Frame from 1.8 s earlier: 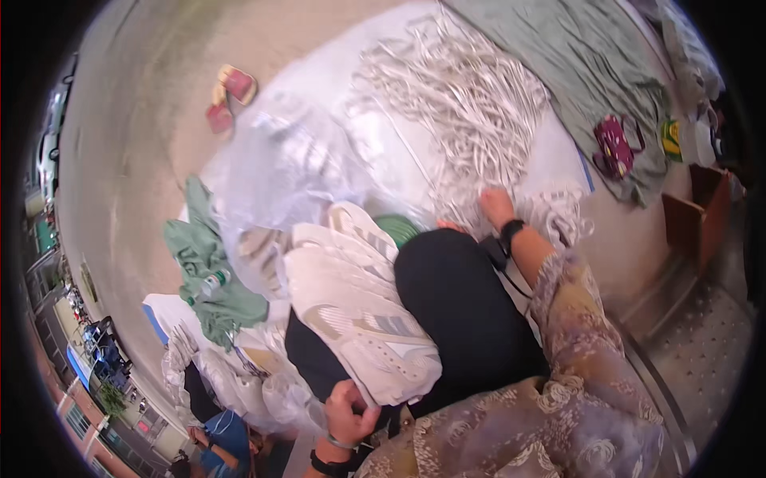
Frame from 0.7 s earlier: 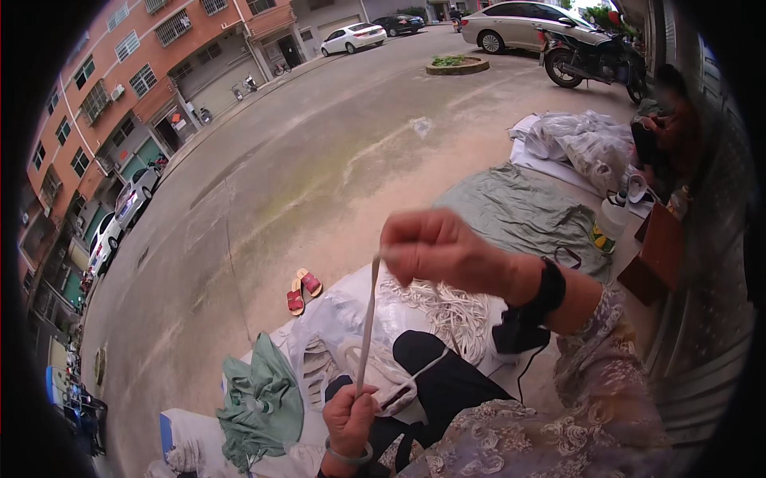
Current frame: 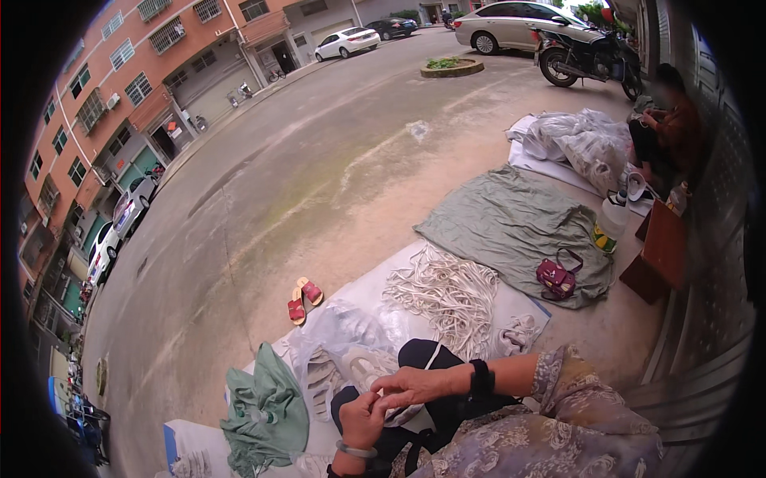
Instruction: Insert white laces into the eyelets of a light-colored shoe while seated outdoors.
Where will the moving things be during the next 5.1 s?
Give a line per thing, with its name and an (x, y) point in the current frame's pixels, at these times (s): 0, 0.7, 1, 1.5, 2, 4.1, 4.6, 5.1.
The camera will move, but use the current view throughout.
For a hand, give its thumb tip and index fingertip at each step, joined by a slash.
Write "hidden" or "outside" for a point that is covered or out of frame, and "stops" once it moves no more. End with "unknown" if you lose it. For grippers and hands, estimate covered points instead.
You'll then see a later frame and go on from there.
light beige sneaker upper: (373, 370) (373, 370) (373, 370) (378, 385) stops
white shoelace: (413, 376) (402, 398) (392, 398) (370, 373) (370, 373) (369, 374) (370, 377) (376, 381)
left hand: (384, 399)/(381, 401) (396, 405)/(394, 406) (389, 402)/(384, 407) (367, 386)/(359, 382) (371, 384)/(362, 383) (368, 378)/(363, 381) (370, 384)/(366, 384) (373, 387)/(369, 384)
right hand: (388, 403)/(378, 396) (405, 401)/(396, 402) (398, 396)/(397, 396) (380, 366)/(381, 368) (379, 365)/(383, 367) (378, 366)/(374, 363) (374, 368)/(370, 366) (378, 373)/(374, 370)

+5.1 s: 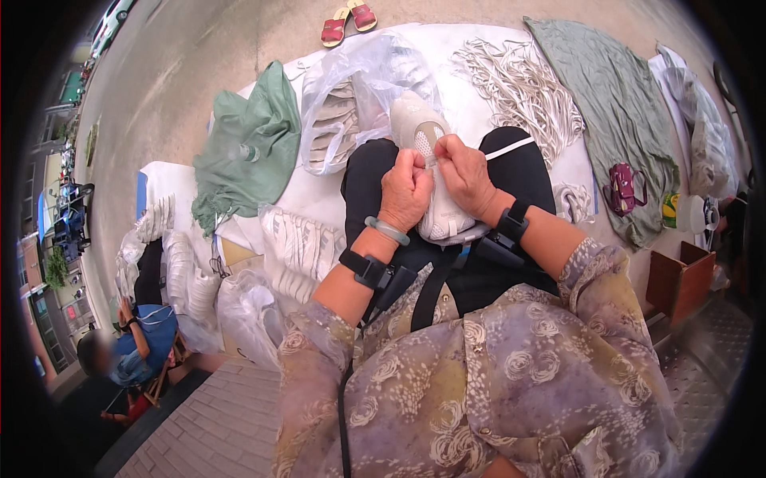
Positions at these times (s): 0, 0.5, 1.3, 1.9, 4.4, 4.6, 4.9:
white shoelace: (433, 164) (429, 156) (427, 156) (432, 155) hidden hidden (444, 149)
left hand: (425, 168)/(420, 162) (423, 163)/(423, 155) (278, 207)/(278, 214) (391, 174)/(391, 173) unknown
right hand: (444, 155)/(441, 147) (438, 148)/(433, 140) (489, 158)/(480, 144) (501, 156)/(501, 149) unknown

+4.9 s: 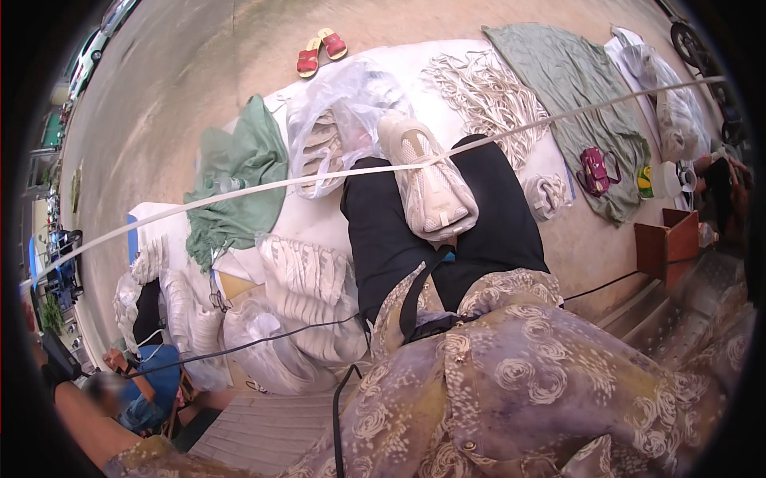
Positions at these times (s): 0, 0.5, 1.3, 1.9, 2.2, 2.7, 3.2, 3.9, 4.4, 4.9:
white shoelace: (424, 163) (429, 160) (422, 155) (422, 158) (416, 164) (404, 172) (407, 171) (413, 165) (409, 164) (407, 155)
left hand: (45, 311)/(49, 315) (168, 256)/(167, 271) (426, 187)/(427, 170) (427, 188)/(428, 167) (420, 182)/(418, 173) (358, 184)/(364, 188) (401, 188)/(403, 196) (398, 171)/(394, 177) (399, 168)/(395, 174) (408, 167)/(404, 170)

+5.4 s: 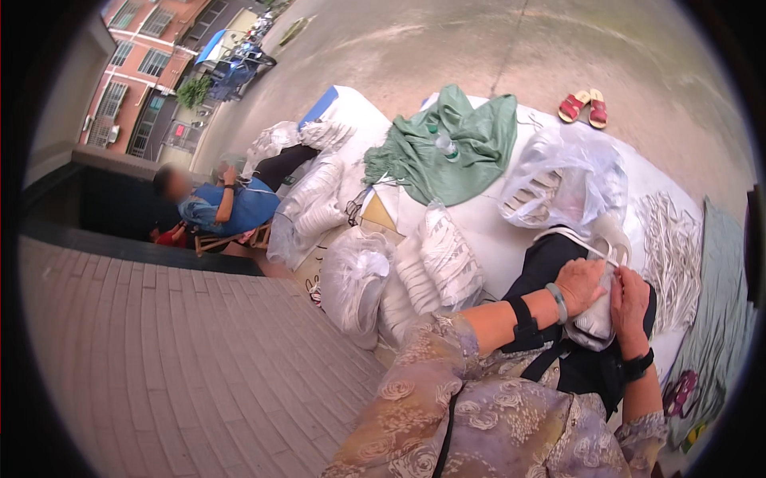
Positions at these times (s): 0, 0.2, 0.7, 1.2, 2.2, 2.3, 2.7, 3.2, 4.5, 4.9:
light beige sneaker upper: (602, 293) (604, 277) (600, 282) (599, 287) (595, 289) (594, 289) (601, 287) (599, 298) (596, 297) (604, 293)
white shoelace: (604, 258) (599, 253) (600, 255) (604, 266) (596, 266) (594, 266) (605, 284) (605, 263) (613, 280) (609, 283)
left hand: (601, 290)/(600, 270) (597, 286)/(597, 274) (592, 277)/(587, 272) (590, 288)/(589, 283) (593, 279)/(595, 280) (593, 278)/(595, 279) (592, 274)/(589, 269) (591, 275)/(585, 267) (585, 271)/(583, 263) (592, 281)/(578, 277)
right hand: (617, 283)/(619, 271) (612, 286)/(617, 271) (601, 282)/(612, 272) (599, 292)/(610, 283) (597, 286)/(596, 285) (595, 286)/(595, 287) (610, 354)/(617, 361) (611, 291)/(602, 305) (623, 303)/(624, 303) (613, 316)/(617, 318)

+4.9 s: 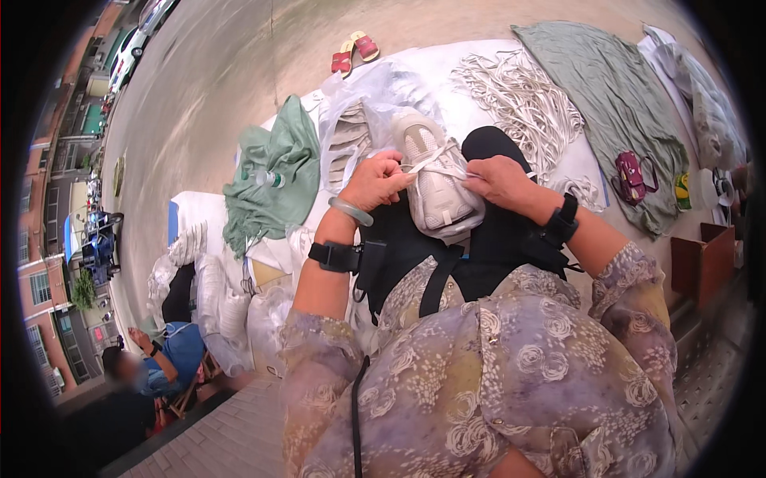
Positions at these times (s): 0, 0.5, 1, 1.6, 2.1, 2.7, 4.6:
left hand: (412, 176)/(399, 185) (412, 170)/(400, 169) (419, 174)/(415, 166) (429, 189)/(410, 187) (426, 189)/(410, 191) (425, 187)/(410, 191) (415, 180)/(408, 181)
right hand: (466, 183)/(475, 181) (514, 194)/(519, 192) (567, 206)/(569, 204) (469, 181)/(482, 189) (435, 194)/(445, 205) (448, 187)/(455, 197) (461, 177)/(461, 166)

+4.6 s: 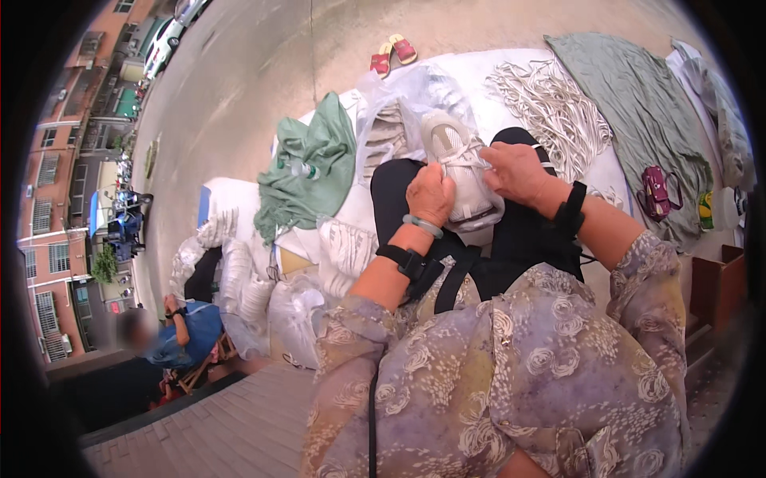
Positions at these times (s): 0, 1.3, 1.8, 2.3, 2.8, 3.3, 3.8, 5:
light beige sneaker upper: (462, 170) (462, 170) (463, 176) (472, 179) (477, 181) (471, 175) (463, 173) (463, 173)
white shoelace: (462, 155) (471, 161) (473, 169) (478, 164) (489, 155) (455, 171) (454, 167) (468, 162)
left hand: (445, 176)/(438, 177) (469, 167)/(428, 130) (466, 172)/(437, 125) (467, 167)/(455, 140) (480, 168)/(478, 170) (259, 289)/(264, 292) (197, 222)/(202, 212) (463, 184)/(458, 156)
right hand: (489, 176)/(490, 165) (483, 167)/(486, 160) (486, 172)/(483, 168) (487, 166)/(477, 166) (489, 168)/(481, 166) (484, 176)/(492, 148) (495, 171)/(493, 174) (469, 177)/(463, 179)

